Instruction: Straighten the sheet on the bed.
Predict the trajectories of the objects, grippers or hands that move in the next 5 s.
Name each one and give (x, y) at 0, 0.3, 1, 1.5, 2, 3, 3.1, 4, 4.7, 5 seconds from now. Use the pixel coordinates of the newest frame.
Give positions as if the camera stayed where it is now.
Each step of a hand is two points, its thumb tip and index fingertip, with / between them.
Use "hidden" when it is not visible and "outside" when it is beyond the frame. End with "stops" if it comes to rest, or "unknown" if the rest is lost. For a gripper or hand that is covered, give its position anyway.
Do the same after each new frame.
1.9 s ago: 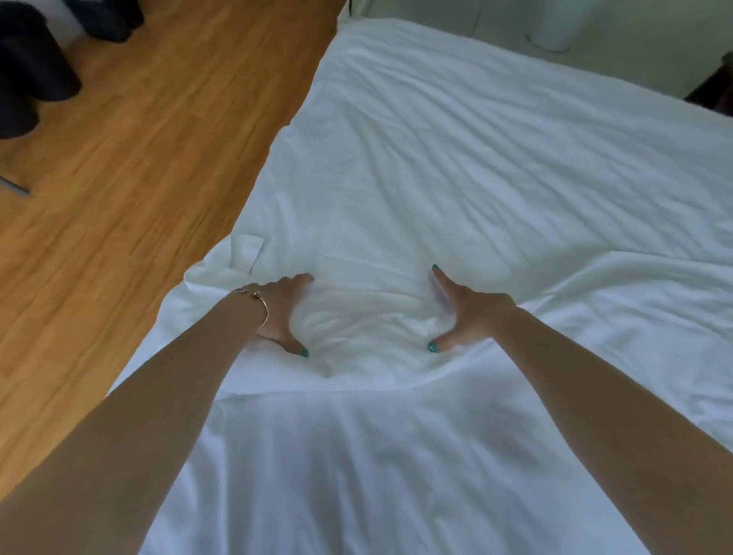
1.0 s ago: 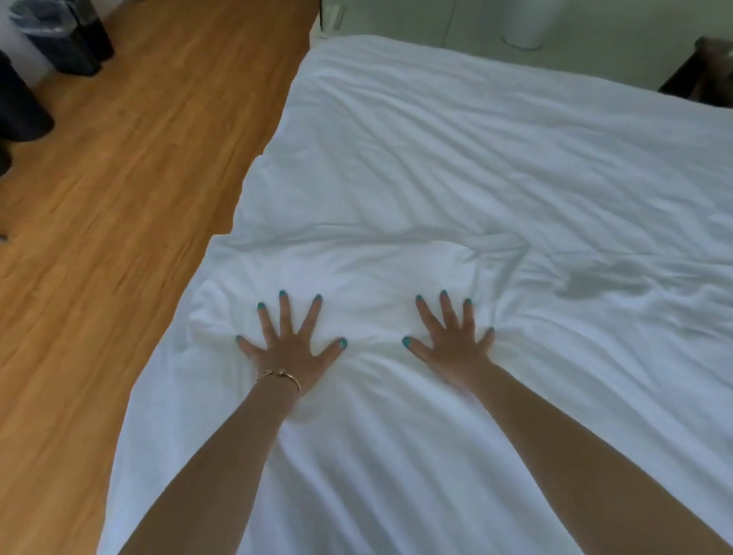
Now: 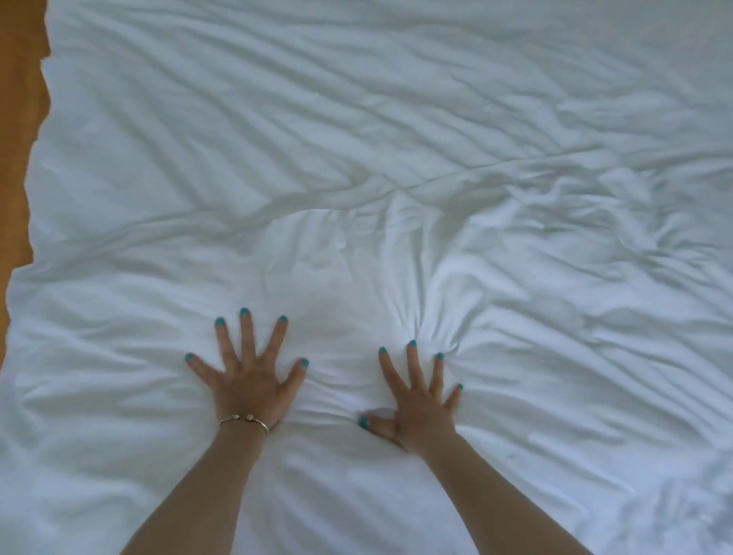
white top sheet (duvet): (389, 240) (404, 237) (348, 136) stops
left hand: (299, 361)/(275, 321) (300, 357)/(275, 318) outside unknown
right hand: (361, 420)/(385, 351) (368, 416)/(386, 349) outside unknown

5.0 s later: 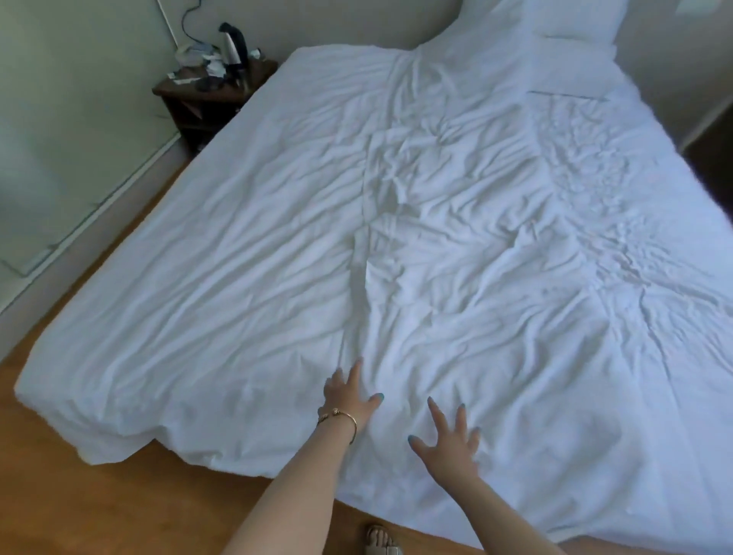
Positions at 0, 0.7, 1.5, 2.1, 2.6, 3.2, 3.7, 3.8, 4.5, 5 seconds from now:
white top sheet (duvet): (366, 263) (342, 257) (341, 283) (348, 226) (364, 170) (368, 167) (367, 174) (368, 176) (365, 212) (390, 276)
left hand: (381, 392)/(357, 357) (367, 380)/(370, 349) (307, 399)/(331, 371) (335, 286)/(335, 274) (370, 214)/(366, 211) (344, 216)/(356, 208) (335, 214)/(332, 199) (324, 221)/(319, 207) (385, 355)/(371, 335) (357, 420)/(294, 407)
right hand: (410, 435)/(429, 398) (371, 442)/(389, 400) (393, 459)/(409, 414) (378, 336)/(385, 300) (371, 272)/(381, 239) (367, 286)/(377, 257) (370, 291)/(378, 263) (372, 295)/(380, 268) (498, 367)/(542, 351) (564, 463)/(619, 423)

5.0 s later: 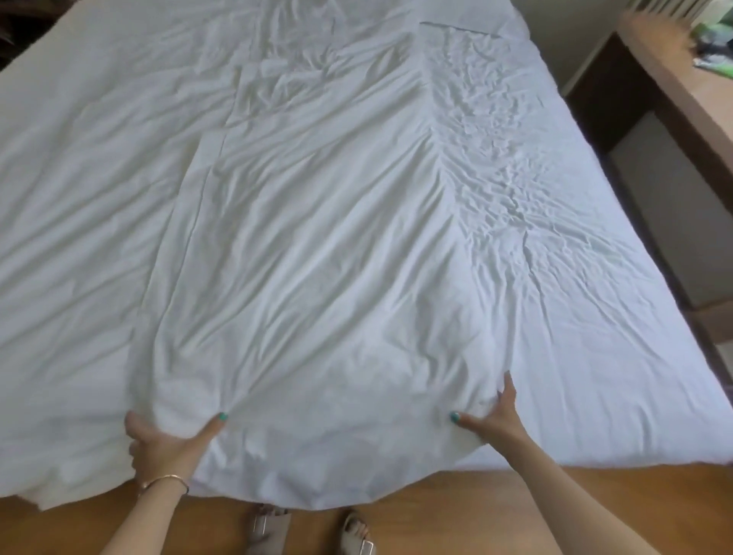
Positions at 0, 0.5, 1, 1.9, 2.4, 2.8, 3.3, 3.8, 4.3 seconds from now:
white top sheet (duvet): (252, 240) (255, 263) (244, 272) (252, 300) (257, 305) (262, 316) (263, 333) (255, 367) (227, 350)
left hand: (225, 418)/(141, 417) (231, 466)/(177, 440) (211, 516)/(199, 522) (162, 539)/(148, 533) (159, 541)/(144, 540) (155, 535)/(145, 545) outside outside outside
right hand: (446, 422)/(499, 369) (458, 482)/(473, 405) (459, 507)/(483, 460) (486, 494)/(494, 474) (522, 487)/(527, 483) (612, 504)/(614, 526) outside/(566, 554) outside outside

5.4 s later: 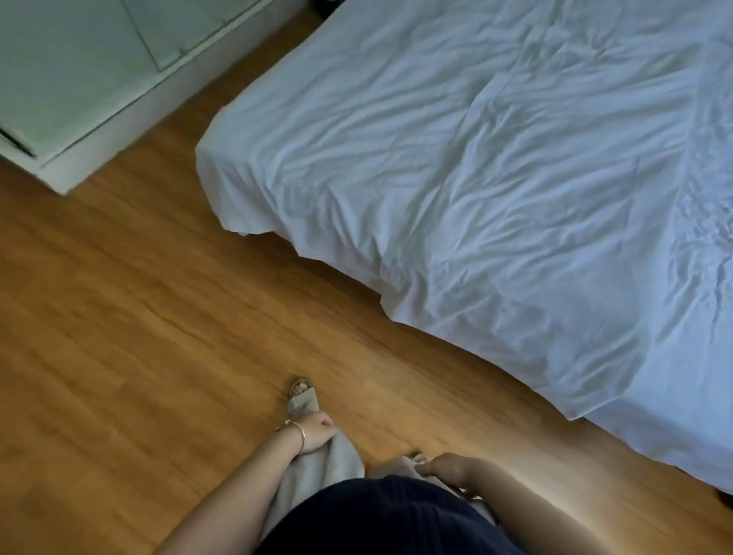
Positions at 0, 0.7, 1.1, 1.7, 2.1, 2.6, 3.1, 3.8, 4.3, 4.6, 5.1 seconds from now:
white top sheet (duvet): (470, 172) (470, 172) (470, 172) (470, 172) (470, 172) (330, 70) (324, 83) (336, 32) outside outside (427, 16)
left hand: (334, 429)/(333, 442) (220, 270)/(220, 283) (184, 142)/(189, 149) (212, 87)/(218, 89) (232, 93)/(236, 96) (264, 97)/(271, 112) (264, 111)/(267, 121) (184, 93)/(200, 85) (234, 48)/(258, 16) (280, 47)/(315, 9) (379, 55)/(390, 89)
right hand: (413, 469)/(425, 481) (268, 271)/(279, 274) (234, 164)/(246, 171) (228, 91)/(252, 90) (235, 82)/(261, 64) (245, 108)/(269, 96) (250, 107)/(270, 97) (155, 84)/(191, 70) (175, 45)/(246, 76) (281, 108)/(306, 70) (368, 83)/(400, 87)

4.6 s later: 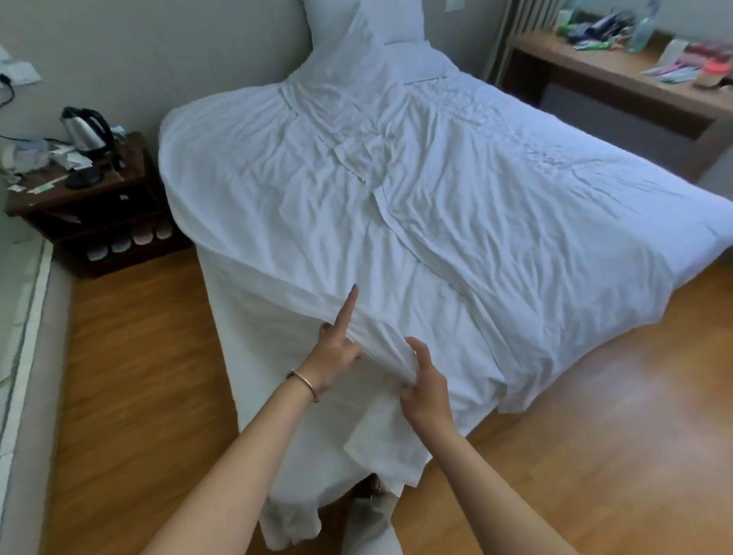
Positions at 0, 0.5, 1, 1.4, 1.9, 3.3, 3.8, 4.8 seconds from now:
white top sheet (duvet): (401, 240) (379, 249) (429, 233) (481, 255) (477, 275) (489, 297) (455, 267) (482, 265)
left hand: (361, 348)/(358, 289) (406, 266)/(391, 275) (540, 199)/(532, 193) (629, 213)/(623, 202) (558, 203)/(553, 205) (618, 223)/(614, 224) (598, 255)/(586, 243) (517, 376)/(490, 382)
right hand: (414, 389)/(403, 339) (457, 293)/(473, 271) (627, 229)/(604, 245) (663, 259)/(674, 256) (669, 290)/(669, 290) (695, 329)/(694, 328) (620, 275)/(615, 264) (596, 352)/(581, 325)

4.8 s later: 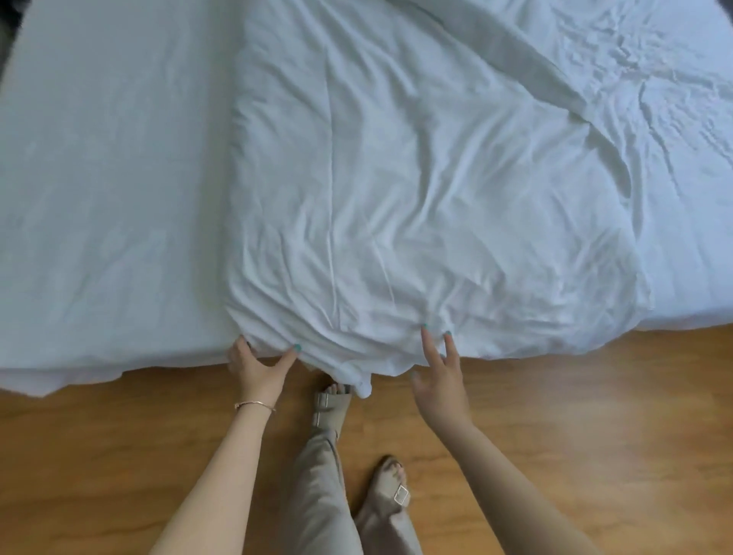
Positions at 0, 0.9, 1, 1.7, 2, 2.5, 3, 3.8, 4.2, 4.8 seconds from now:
white top sheet (duvet): (424, 189) (433, 208) (426, 196) (424, 194) (416, 164) stops
left hand: (296, 349)/(259, 340) (289, 426)/(254, 412) (332, 458)/(285, 400) (243, 518)/(269, 500) (246, 551)/(253, 547) outside outside outside outside outside
right hand: (416, 370)/(423, 325) (327, 449)/(330, 410) (335, 469)/(325, 437) (415, 530)/(372, 527) outside/(340, 537) outside outside outside outside outside

